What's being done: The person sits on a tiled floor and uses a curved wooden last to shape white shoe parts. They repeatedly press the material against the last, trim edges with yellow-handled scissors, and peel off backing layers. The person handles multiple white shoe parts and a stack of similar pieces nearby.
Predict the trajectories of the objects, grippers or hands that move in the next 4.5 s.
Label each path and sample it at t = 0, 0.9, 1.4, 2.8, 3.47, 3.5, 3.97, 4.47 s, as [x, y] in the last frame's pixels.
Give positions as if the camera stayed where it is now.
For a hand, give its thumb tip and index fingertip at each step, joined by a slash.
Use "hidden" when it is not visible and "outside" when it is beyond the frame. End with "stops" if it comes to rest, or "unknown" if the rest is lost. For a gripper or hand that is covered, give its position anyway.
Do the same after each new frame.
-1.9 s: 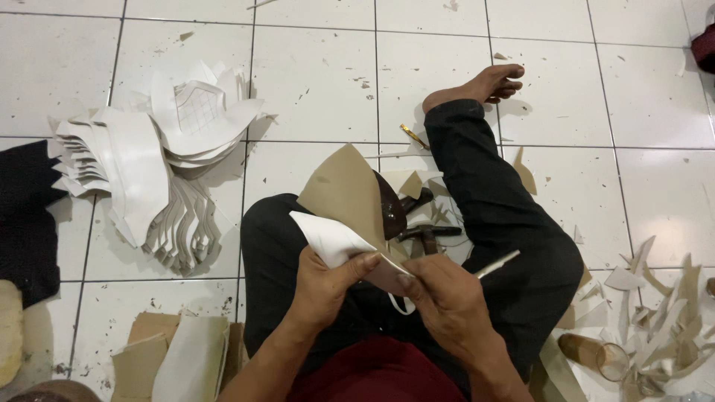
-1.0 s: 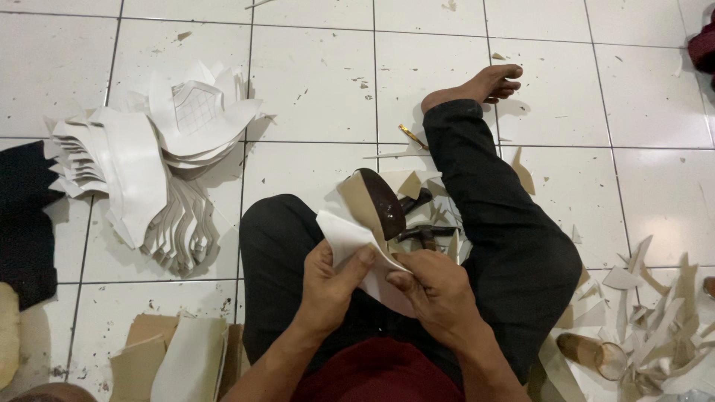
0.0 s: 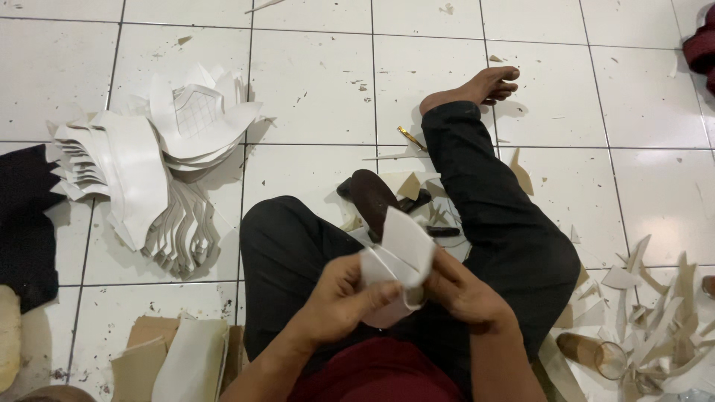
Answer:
white shoe upper piece with lining: [393, 268] [374, 246] [378, 245] [411, 299] [507, 310] [507, 310] [511, 302] [498, 311]
left hand: [395, 295]/[402, 280] [379, 259]/[381, 246] [385, 263]/[360, 216] [359, 260]/[355, 246] [448, 323]/[437, 281] [462, 326]/[454, 283] [489, 269]/[466, 227] [461, 250]/[451, 218]
right hand: [422, 275]/[402, 252] [389, 288]/[396, 298] [390, 275]/[411, 300] [483, 325]/[496, 334] [595, 302]/[632, 272] [575, 308]/[608, 275] [575, 264]/[566, 229] [503, 279]/[501, 274]

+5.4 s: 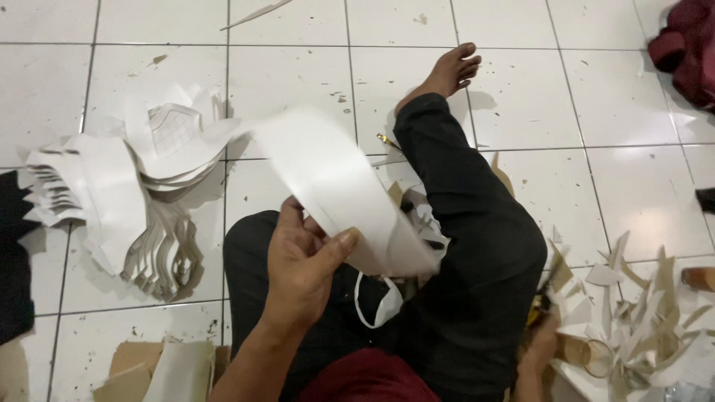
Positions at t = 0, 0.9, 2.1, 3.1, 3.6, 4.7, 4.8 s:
white shoe upper piece with lining: [335, 184] [342, 215] [367, 216] [375, 238] [315, 227] [354, 291] [362, 285]
yellow-handled scissors: [541, 301] [426, 312] [416, 327] [437, 289] [405, 319] [415, 320] [414, 319]
left hand: [351, 241]/[331, 205] [401, 260]/[384, 224] [391, 254]/[389, 228] [380, 260]/[385, 252] [319, 222]/[316, 197] [370, 270]/[374, 237] [368, 250]/[378, 220]
right hand: [440, 113]/[480, 83] [436, 122]/[477, 96] [438, 123]/[479, 92] [401, 305]/[406, 267] [373, 353]/[382, 344] [403, 333]/[402, 347] [400, 324]/[406, 327]

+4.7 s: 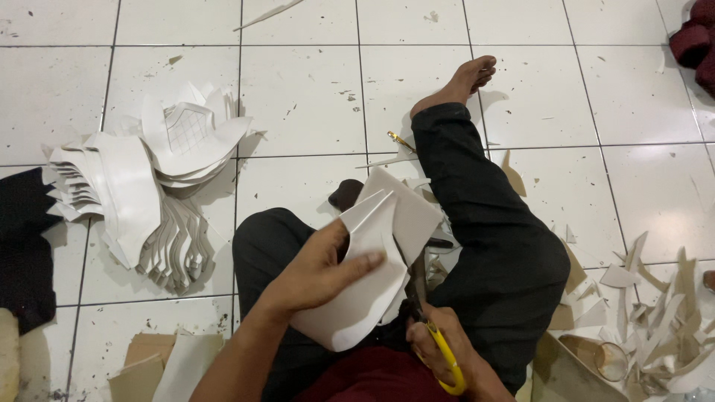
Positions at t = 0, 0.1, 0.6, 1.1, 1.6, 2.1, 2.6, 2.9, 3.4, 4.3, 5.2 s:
white shoe upper piece with lining: [363, 285] [370, 279] [404, 297] [400, 295] [367, 303] [365, 294] [316, 262] [283, 311] [339, 330] [329, 279] [328, 283]
yellow-handled scissors: [425, 315] [424, 315] [434, 338] [433, 318] [434, 301] [452, 311] [583, 277] hidden hidden hidden hidden
cobbler's hammer: [438, 243] [438, 243] [438, 243] [438, 243] [438, 243] [438, 243] [438, 243] [438, 243] [438, 243] [431, 225] [366, 221]
left hand: [379, 263]/[383, 231] [377, 243]/[387, 213] [408, 259]/[415, 226] [405, 264]/[413, 246] [395, 274]/[411, 255] [379, 265]/[382, 262] [317, 218]/[322, 227] [413, 280]/[393, 271] [372, 297]/[369, 284] [349, 226]/[346, 218] [355, 224]/[345, 219]
right hand: [412, 327]/[411, 342] [409, 319]/[415, 323] [420, 289]/[392, 285] [401, 314]/[403, 309] [428, 318]/[404, 305] [444, 301]/[439, 311] [565, 282]/[574, 300] [495, 180]/[511, 184] [464, 91]/[480, 88] [441, 247]/[461, 240] [390, 253]/[392, 242]

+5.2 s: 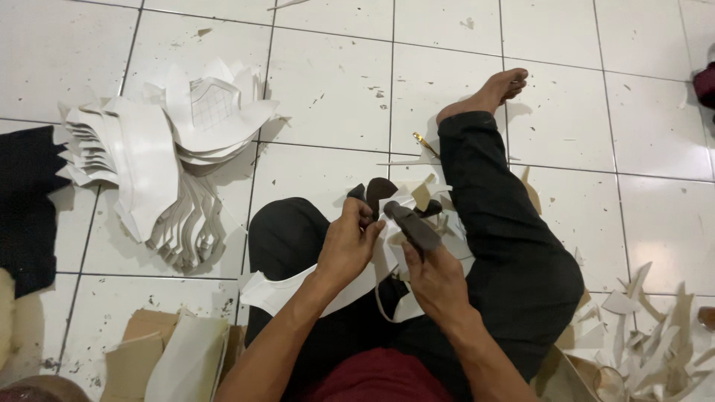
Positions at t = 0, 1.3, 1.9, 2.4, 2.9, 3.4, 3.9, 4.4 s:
white shoe upper piece with lining: [349, 285] [359, 278] [366, 230] [323, 168] [335, 173] [332, 172] [326, 172] [324, 169]
cobbler's hammer: [417, 232] [435, 219] [479, 235] [452, 256] [434, 237] [429, 246] [431, 238] [427, 243]
left hand: [380, 228]/[370, 222] [360, 258]/[360, 250] [354, 252]/[353, 241] [346, 186]/[345, 183] [370, 205]/[354, 187] [368, 206]/[349, 191] [362, 204]/[346, 186] [356, 201]/[343, 183]
right hand: [412, 261]/[414, 251] [424, 255]/[418, 236] [464, 251]/[464, 247] [435, 278]/[441, 263] [421, 263]/[425, 260] [420, 258]/[423, 244] [423, 268]/[410, 248] [420, 270]/[419, 253]

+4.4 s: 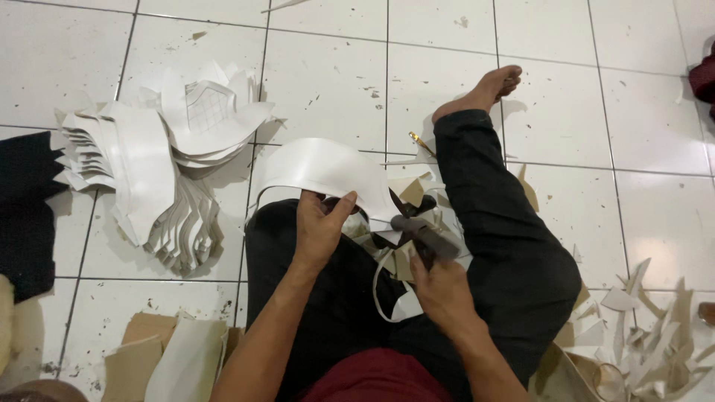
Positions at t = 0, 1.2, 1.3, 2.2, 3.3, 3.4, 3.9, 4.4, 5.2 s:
white shoe upper piece with lining: [321, 168] [438, 302] [440, 296] [462, 306] [172, 161] [151, 165] [160, 171] stops
cobbler's hammer: [426, 240] [429, 263] [429, 263] [429, 263] [429, 263] [429, 263] [429, 263] [423, 272] [437, 276]
dark brown shoe last: [344, 208] [344, 208] [344, 208] [344, 208] [344, 208] [344, 208] [344, 208] [344, 208] [391, 210]
left hand: [353, 199]/[340, 181] [400, 312]/[427, 302] [430, 307]/[439, 289] [433, 336]/[414, 338] [138, 199]/[127, 194] [146, 210]/[102, 202] [295, 258]/[262, 234] [299, 240]/[258, 216] [390, 234]/[386, 211]
right hand: [418, 267]/[418, 250] [499, 282]/[465, 263] [473, 276]/[465, 264] [512, 259]/[504, 252] [478, 261]/[462, 270] [478, 262]/[462, 270] [443, 266]/[442, 264] [423, 273]/[427, 249] [447, 251]/[442, 239]

